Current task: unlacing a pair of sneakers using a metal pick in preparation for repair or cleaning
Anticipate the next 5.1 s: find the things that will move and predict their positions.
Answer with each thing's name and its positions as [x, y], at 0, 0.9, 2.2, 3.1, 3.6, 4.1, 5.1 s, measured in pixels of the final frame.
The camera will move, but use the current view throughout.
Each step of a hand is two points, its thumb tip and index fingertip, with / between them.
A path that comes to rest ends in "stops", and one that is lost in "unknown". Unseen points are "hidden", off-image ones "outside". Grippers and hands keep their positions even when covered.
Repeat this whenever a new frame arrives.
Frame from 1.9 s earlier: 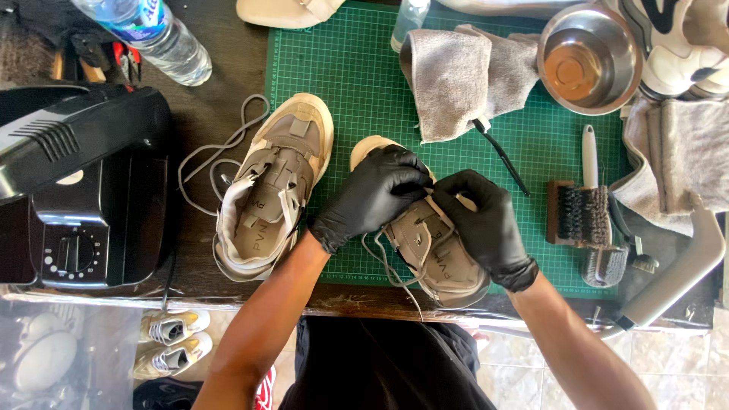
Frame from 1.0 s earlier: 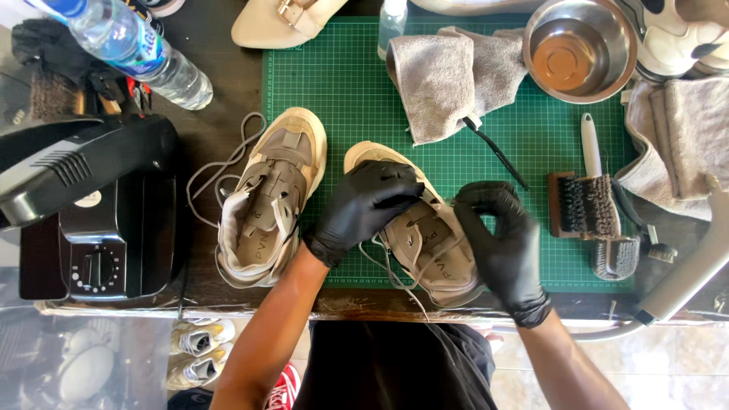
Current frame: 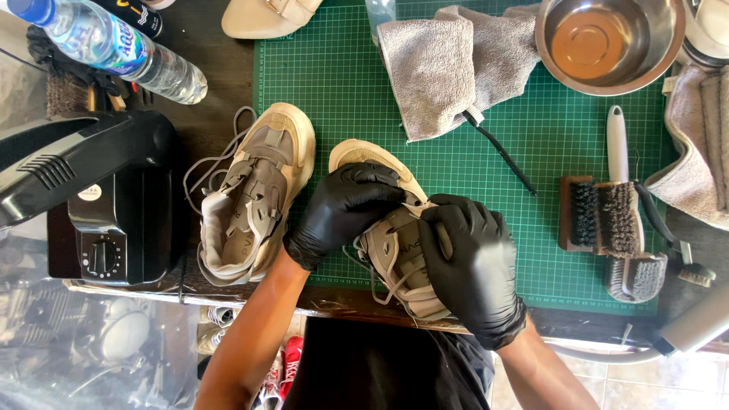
beige and grey sneaker: [399, 232] [397, 235] [353, 255] [388, 265] [392, 265] [381, 280] [341, 281]
grey shoelace: [390, 280] [393, 284] [369, 211] [351, 239] [364, 221] [406, 217] [307, 253]
left hand: [395, 201]/[405, 194] [394, 199]/[405, 193] [387, 321]/[324, 279] [361, 302]/[330, 245] [355, 293]/[340, 239] [346, 257]/[357, 264] [278, 232]/[310, 228]
right hand: [424, 219]/[428, 221] [426, 216]/[433, 216] [445, 297]/[423, 292] [507, 227]/[503, 240] [511, 217]/[530, 213] [417, 324]/[392, 299] [331, 249]/[322, 233]

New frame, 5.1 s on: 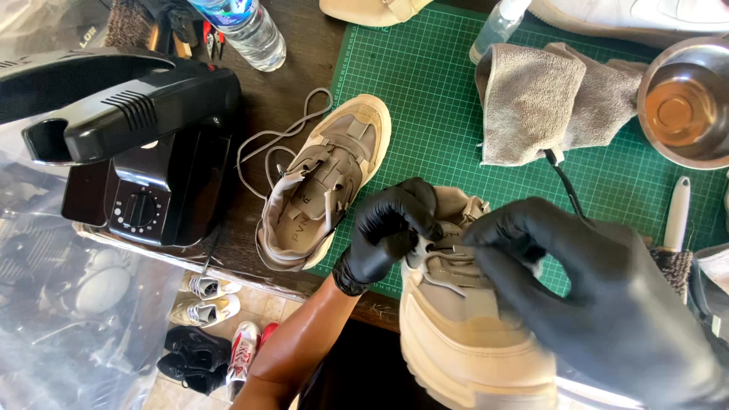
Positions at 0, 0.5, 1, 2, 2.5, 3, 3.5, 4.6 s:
beige and grey sneaker: [467, 298] [472, 305] [505, 299] [486, 266] [480, 268] [477, 258] [502, 264] [478, 314]
thin metal pick: hidden hidden hidden hidden [725, 245] [676, 335] [515, 316] [514, 264]
grey shoelace: [447, 264] [447, 270] [504, 261] [510, 239] [508, 245] [497, 243] [481, 236] [470, 261]
left hand: [410, 234]/[426, 235] [426, 232]/[427, 235] [441, 286]/[457, 282] [501, 312]/[491, 292] [502, 314]/[498, 286] [481, 290]/[482, 287] [464, 298]/[471, 281] [432, 246]/[445, 238]
right hand: [477, 266]/[469, 247] [460, 257]/[456, 245] [676, 240]/[603, 207] [715, 242]/[715, 266] outside [710, 308]/[676, 319] [530, 321]/[530, 311] [519, 261]/[488, 253]

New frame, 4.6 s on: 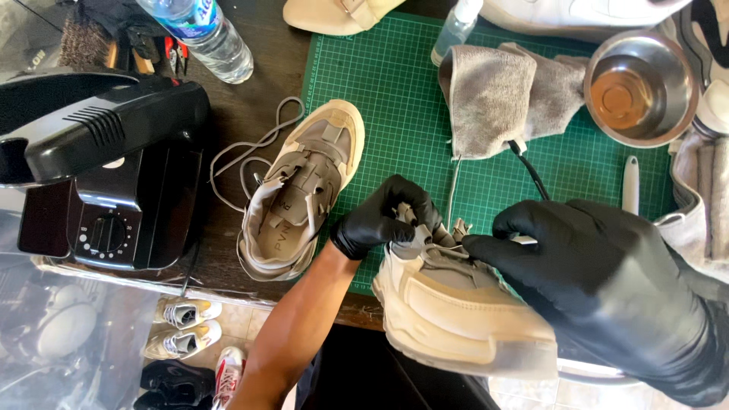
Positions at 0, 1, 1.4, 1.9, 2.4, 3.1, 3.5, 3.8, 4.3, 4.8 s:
beige and grey sneaker: [461, 298] [456, 313] [455, 314] [451, 315] [450, 314] [451, 316] [450, 315] [451, 317] [457, 319] [463, 319]
thin metal pick: [490, 243] [471, 257] [470, 259] [459, 265] [456, 267] [455, 266] [459, 268] [453, 264] [458, 262] [467, 258]
grey shoelace: [449, 248] [449, 275] [448, 278] [443, 280] [444, 279] [444, 280] [443, 281] [444, 282] [448, 284] [455, 281]
left hand: [412, 238]/[424, 230] [415, 254]/[429, 249] [414, 259]/[427, 251] [412, 259]/[426, 255] [411, 258]/[429, 256] [413, 258]/[430, 256] [411, 259]/[428, 257] [412, 259]/[433, 253] [423, 260]/[437, 250] [430, 257]/[445, 245]
right hand: [494, 239]/[465, 235] [491, 245]/[462, 247] [489, 255]/[462, 252] [472, 260]/[456, 254] [475, 263]/[455, 255] [472, 266]/[455, 258] [479, 265]/[462, 262] [477, 257]/[456, 253] [470, 254]/[490, 264] [499, 257]/[476, 251]

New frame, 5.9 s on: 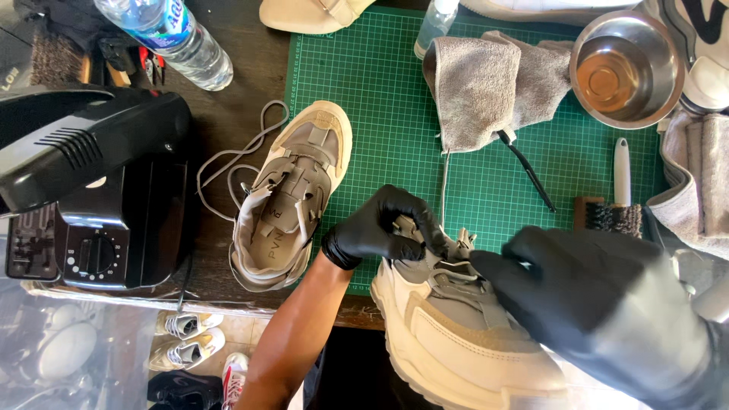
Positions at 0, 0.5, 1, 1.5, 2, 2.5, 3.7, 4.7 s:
beige and grey sneaker: [461, 319] [462, 313] [439, 309] [424, 314] [433, 321] [446, 326] [448, 327] [476, 328]
thin metal pick: [472, 261] [502, 260] [504, 183] [493, 198] [481, 213] stops
grey shoelace: [456, 279] [461, 276] [471, 267] [440, 273] [502, 260] [459, 288] [438, 289] [456, 282]
left hand: [426, 256]/[433, 242] [427, 258]/[437, 248] [446, 256]/[456, 256] [432, 240]/[440, 241] [434, 262]/[443, 260] [406, 269]/[421, 261] [417, 267]/[424, 256] [432, 286]/[434, 272]
right hand: [487, 264]/[480, 258] [534, 296]/[512, 261] [513, 199]/[505, 186] [450, 184]/[464, 188] [623, 162]/[680, 161] [487, 287]/[486, 279] [448, 289]/[448, 274] [470, 281]/[471, 271]

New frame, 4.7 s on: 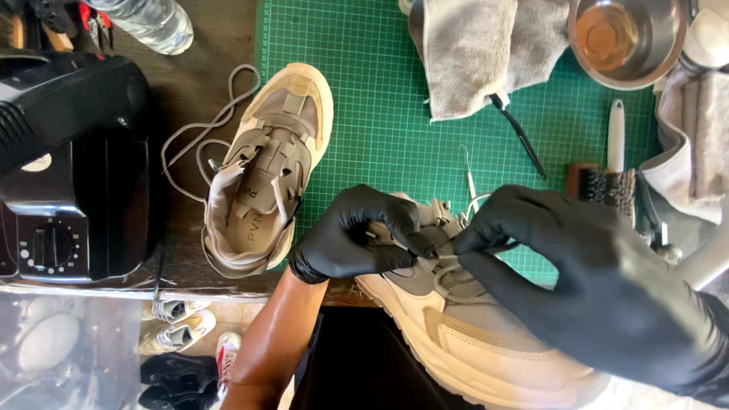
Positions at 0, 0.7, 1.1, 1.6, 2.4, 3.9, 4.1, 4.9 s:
beige and grey sneaker: [473, 307] [470, 313] [471, 316] [472, 304] [416, 217] [409, 217] [405, 218] [396, 216]
grey shoelace: [451, 260] [455, 270] [451, 273] [454, 251] [438, 170] [438, 193] [433, 194] [431, 193]
left hand: [424, 264]/[427, 249] [424, 263]/[425, 245] [426, 264]/[427, 253] [435, 273]/[440, 262] [431, 245]/[445, 232] [425, 252]/[422, 257] [423, 251]/[419, 253] [424, 254]/[413, 247]
right hand: [466, 258]/[468, 248] [456, 275]/[460, 263] [457, 270]/[470, 278] [462, 271]/[473, 271] [463, 233]/[469, 224] [436, 254]/[449, 264] [433, 255]/[443, 263] [432, 257]/[478, 278]

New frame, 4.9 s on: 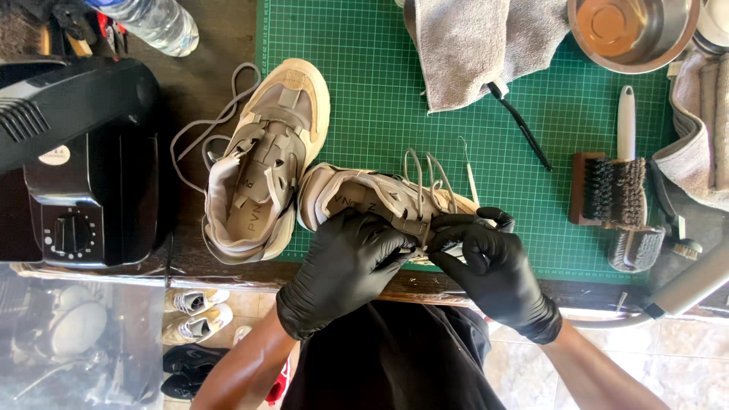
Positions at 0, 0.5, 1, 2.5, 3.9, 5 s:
left hand: [416, 248]/[405, 242] [410, 255]/[403, 251] [396, 268]/[399, 251] [414, 229]/[407, 232] [405, 262]/[400, 237] [421, 272]/[412, 236]
right hand: [427, 252]/[472, 273] [423, 255]/[464, 280] [417, 250]/[449, 268] [435, 238]/[456, 273] [428, 244]/[463, 278] [433, 248]/[468, 280]

